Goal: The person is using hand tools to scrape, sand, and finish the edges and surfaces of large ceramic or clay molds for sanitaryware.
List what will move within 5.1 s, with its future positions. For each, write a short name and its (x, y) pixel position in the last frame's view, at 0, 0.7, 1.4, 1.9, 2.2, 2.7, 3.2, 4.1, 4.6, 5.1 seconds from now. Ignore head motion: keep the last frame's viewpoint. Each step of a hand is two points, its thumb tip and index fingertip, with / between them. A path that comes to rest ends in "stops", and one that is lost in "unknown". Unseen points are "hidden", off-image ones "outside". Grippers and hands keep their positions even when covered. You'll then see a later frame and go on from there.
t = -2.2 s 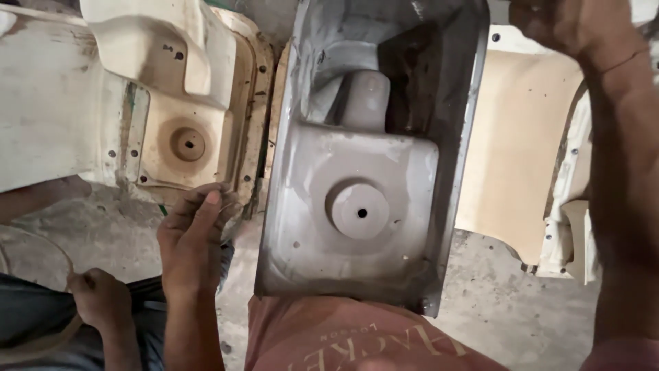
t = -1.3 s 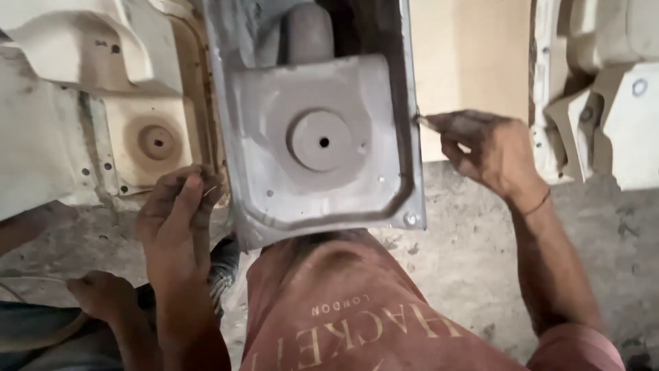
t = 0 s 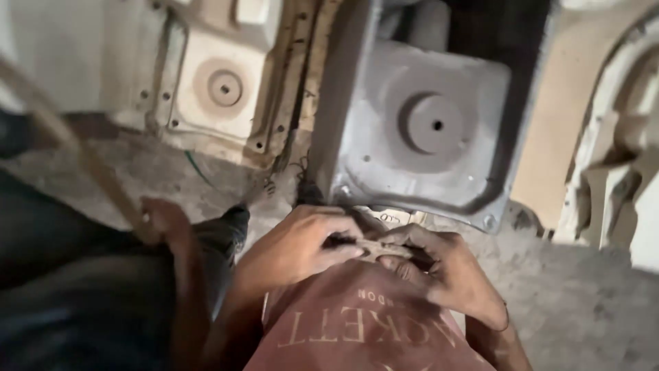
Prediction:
forked wooden trimming tool: (377, 249) (216, 204) (202, 198) (226, 181) (221, 180) (221, 189) (217, 178) (228, 92) (348, 202) hidden
thin metal scraper blade: (404, 247) (268, 212) hidden hidden hidden hidden hidden hidden hidden hidden
left hand: (358, 251)/(358, 240) (180, 187)/(213, 172) (191, 190)/(196, 175) (200, 159)/(219, 156) (199, 156)/(211, 151) (199, 165)/(215, 160) (199, 161)/(216, 153) (199, 59)/(224, 64) (344, 194)/(354, 203) (403, 298)/(398, 301)
right hand: (390, 262)/(387, 239) (289, 219)/(282, 202) outside (355, 50)/(351, 36) (346, 67)/(367, 58) outside outside (445, 224)/(484, 211) (446, 227)/(454, 219) (433, 184)/(434, 174)

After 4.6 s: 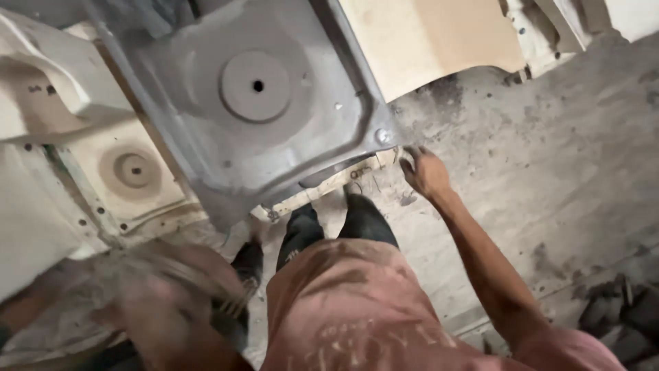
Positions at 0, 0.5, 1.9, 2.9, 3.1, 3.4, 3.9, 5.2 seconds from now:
forked wooden trimming tool: (191, 276) hidden (317, 309) (290, 327) (290, 329) (286, 333) stops
left hand: (171, 278)/(206, 267) (385, 270)/(387, 272) (309, 292)/(322, 291) (288, 312)/(298, 306) (287, 315)/(297, 309) (284, 318)/(294, 312) stops
right hand: (400, 161)/(404, 147) (376, 121)/(371, 111) (335, 197)/(342, 177) (351, 178)/(358, 161) (358, 163)/(361, 148) (370, 180)/(369, 162) (281, 220)/(280, 212) (297, 227)/(304, 209)

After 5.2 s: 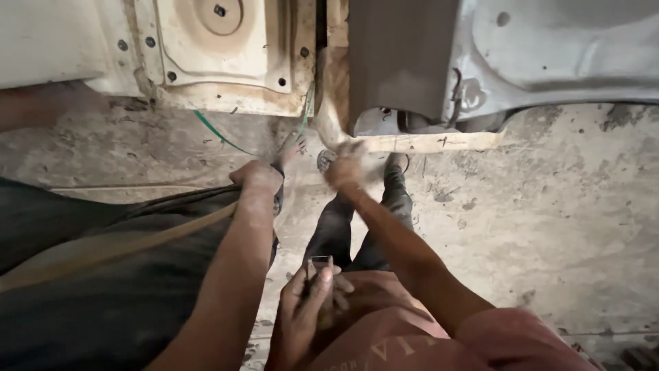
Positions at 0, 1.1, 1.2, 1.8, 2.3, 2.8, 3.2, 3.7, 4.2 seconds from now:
forked wooden trimming tool: (322, 286) (340, 288) (343, 283) (329, 285) (362, 252) (408, 201) (456, 169) (449, 165) (449, 166)
left hand: (327, 271)/(340, 272) (344, 267)/(350, 254) (347, 263)/(352, 250) (333, 261)/(340, 250) (369, 232)/(373, 221) (401, 198)/(398, 188) (484, 108)/outside (473, 99)/outside (481, 129)/(471, 68)
right hand: (331, 172)/(347, 156) (335, 205)/(332, 195) (334, 210)/(333, 204) (371, 150)/(368, 123) (370, 210)/(366, 202) (422, 212)/(412, 193) (452, 171)/(450, 167) (447, 171)/(449, 169) (446, 171)/(448, 157)

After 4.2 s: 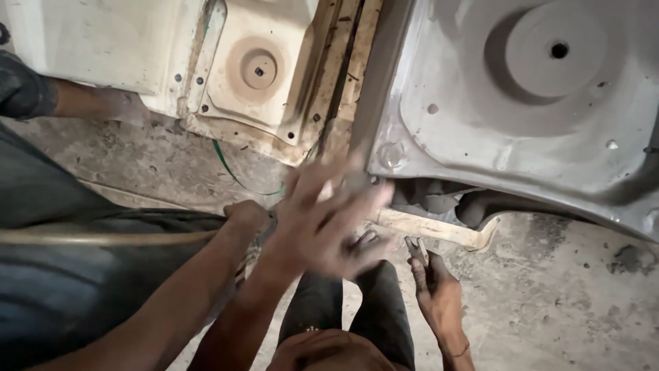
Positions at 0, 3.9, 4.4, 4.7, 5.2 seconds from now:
forked wooden trimming tool: (419, 258) (477, 231) (493, 216) (493, 219) (452, 230)
right hand: (414, 261)/(421, 249) (466, 227)/(477, 245) (471, 225)/(492, 235) (474, 224)/(490, 233) (451, 231)/(455, 237)

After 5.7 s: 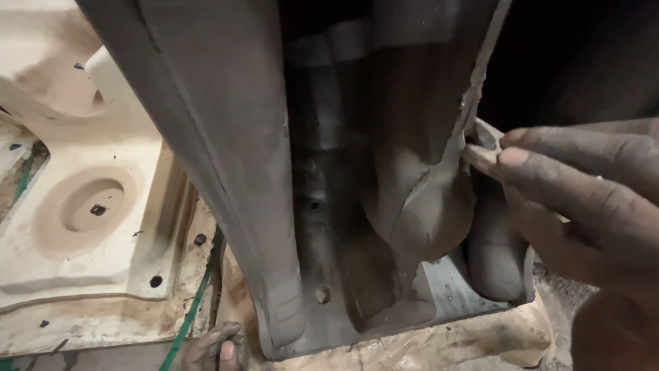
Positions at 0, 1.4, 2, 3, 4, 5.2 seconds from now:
forked wooden trimming tool: (494, 157) (506, 228) (490, 254) (440, 296) (467, 301) (422, 270)
left hand: (227, 343)/(213, 334) (219, 357)/(207, 346) (227, 356)/(211, 348) (240, 345)/(224, 335) (242, 346)/(228, 336) (404, 303)/(400, 268)
right hand: (512, 179)/(511, 156) (510, 275)/(518, 236) (490, 264)/(504, 258) (453, 302)/(448, 293) (517, 340)/(474, 306) (428, 307)/(463, 274)

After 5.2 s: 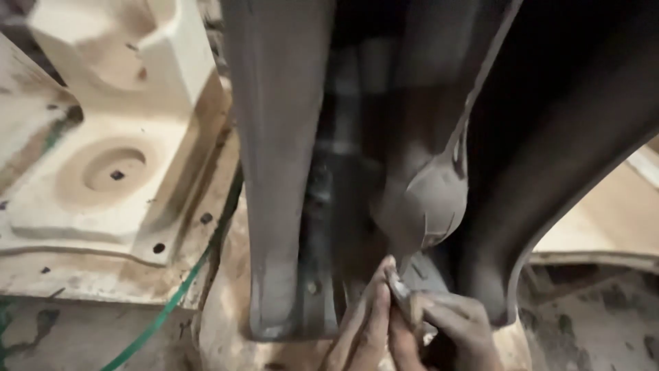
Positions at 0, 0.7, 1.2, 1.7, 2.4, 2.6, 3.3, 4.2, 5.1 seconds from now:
forked wooden trimming tool: (399, 291) (382, 15) (388, 5) (416, 18) (452, 29) (453, 32) (401, 109) (342, 196) (368, 163)
thin metal scraper blade: hidden (443, 213) (443, 216) (430, 224) (433, 223) (434, 222) (434, 227) (439, 227) (440, 230)
left hand: (379, 319)/(380, 285) (396, 46)/outside (400, 37)/(375, 2) (422, 46)/(402, 10) (417, 97)/(426, 61) (404, 106)/(420, 70) (380, 145)/(392, 111) (333, 235)/(344, 194) (354, 203)/(356, 185)
right hand: (401, 328)/(435, 298) (431, 239)/(481, 218) (448, 229)/(472, 226) (431, 230)/(463, 218) (435, 225)/(458, 222) (437, 225)/(458, 222) (434, 227)/(459, 224) (438, 231)/(461, 226) (438, 237)/(461, 229)

